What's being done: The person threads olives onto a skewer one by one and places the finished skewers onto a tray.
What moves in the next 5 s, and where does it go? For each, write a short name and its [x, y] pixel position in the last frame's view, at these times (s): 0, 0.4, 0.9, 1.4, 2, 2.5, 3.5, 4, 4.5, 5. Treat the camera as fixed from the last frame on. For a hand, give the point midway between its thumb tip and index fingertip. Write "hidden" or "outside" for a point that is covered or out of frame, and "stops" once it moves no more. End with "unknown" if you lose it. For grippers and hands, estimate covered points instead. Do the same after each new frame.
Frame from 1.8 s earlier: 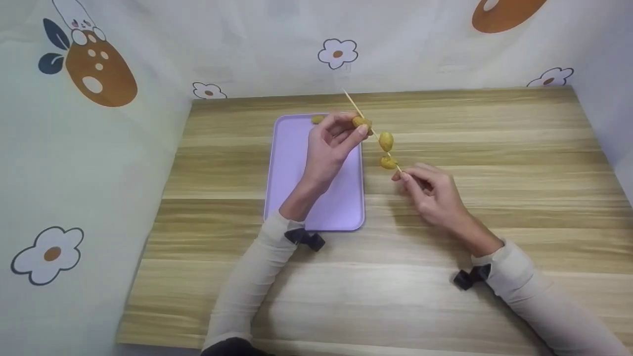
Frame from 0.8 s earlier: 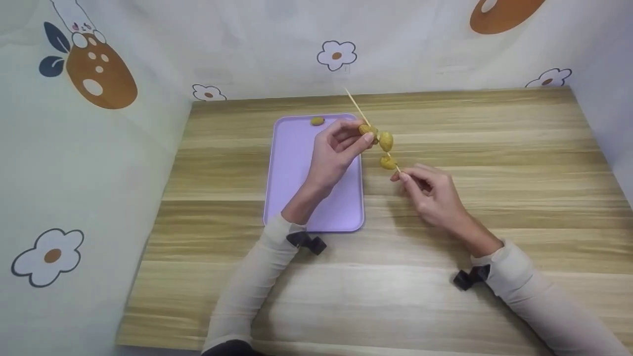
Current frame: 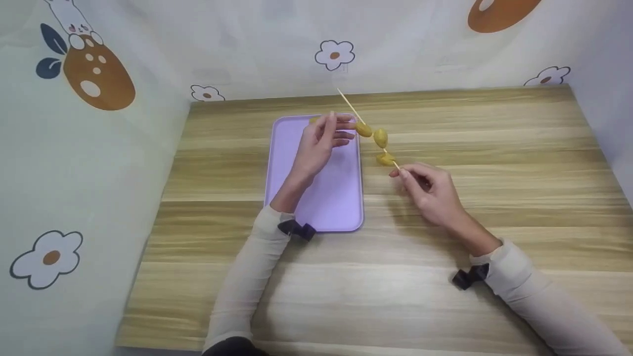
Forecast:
wooden skewer with olives: [380, 143] [379, 145] [379, 145] [379, 145] [380, 144] [372, 150] [367, 156] stops
yellow-green olive: [364, 130] [363, 131] [362, 132] [362, 132] [363, 132] [355, 139] [350, 146] stops
yellow-green olive: hidden [338, 141] [338, 147] [338, 147] [339, 121] [321, 109] [316, 105] [323, 106] [330, 109] [332, 110]
left hand: [342, 121] [336, 139] [332, 148] [338, 149] [337, 120] [315, 110] [312, 106] [319, 106] [327, 109] [329, 110]
right hand: [391, 178] [392, 177] [391, 177] [392, 177] [392, 177] [389, 183] [385, 188] stops

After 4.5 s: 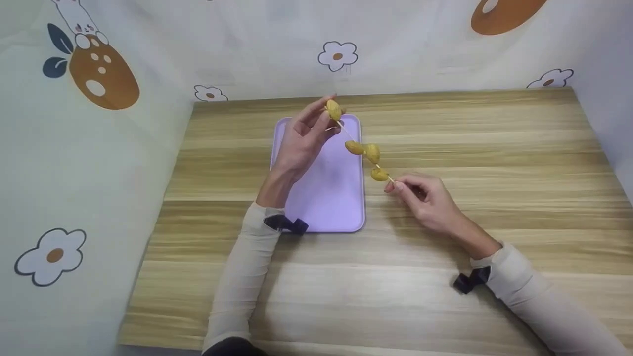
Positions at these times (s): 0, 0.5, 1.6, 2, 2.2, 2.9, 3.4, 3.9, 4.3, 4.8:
yellow-green olive: [333, 110] [334, 111] [345, 117] [349, 120] [351, 121] [354, 124] stops
left hand: [330, 110] [332, 111] [343, 117] [347, 121] [348, 121] [352, 124] stops

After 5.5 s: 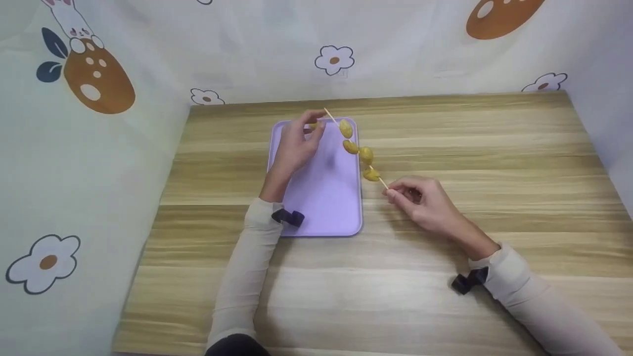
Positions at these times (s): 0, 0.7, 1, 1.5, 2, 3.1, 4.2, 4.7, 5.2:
yellow-green olive: [314, 126] [314, 129] [312, 131] [312, 113] [312, 117] [313, 112] [314, 116] [317, 116] [324, 116]
left hand: [322, 121] [316, 133] [313, 133] [307, 112] [306, 118] [309, 113] [312, 118] [317, 119] [324, 120]

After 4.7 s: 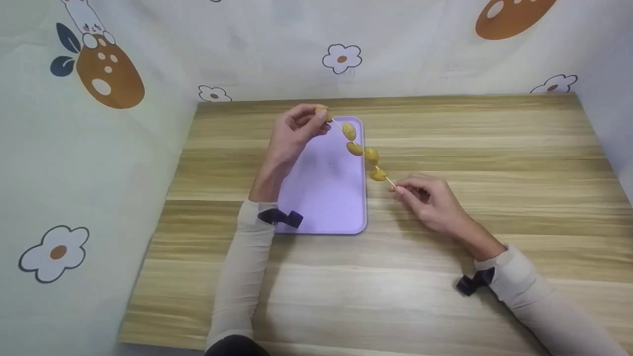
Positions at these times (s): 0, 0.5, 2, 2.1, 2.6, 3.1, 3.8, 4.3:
wooden skewer with olives: [369, 158] [372, 158] [371, 160] [369, 161] [355, 169] [339, 155] [326, 155] [324, 161]
yellow-green olive: [355, 148] [358, 148] [358, 150] [357, 151] [346, 153] [331, 140] [321, 143] [320, 149]
yellow-green olive: [348, 132] [353, 130] [356, 130] [355, 131] [350, 135] [336, 124] [326, 131] [326, 141]
yellow-green olive: [323, 114] [331, 114] [339, 118] [339, 119] [340, 120] [325, 110] [319, 122] [321, 131]
left hand: [323, 117] [331, 119] [340, 121] [340, 120] [334, 117] [307, 119] [276, 142] [274, 144]
right hand: [390, 195] [390, 194] [385, 201] [383, 204] [356, 218] [338, 200] [323, 191] [317, 194]

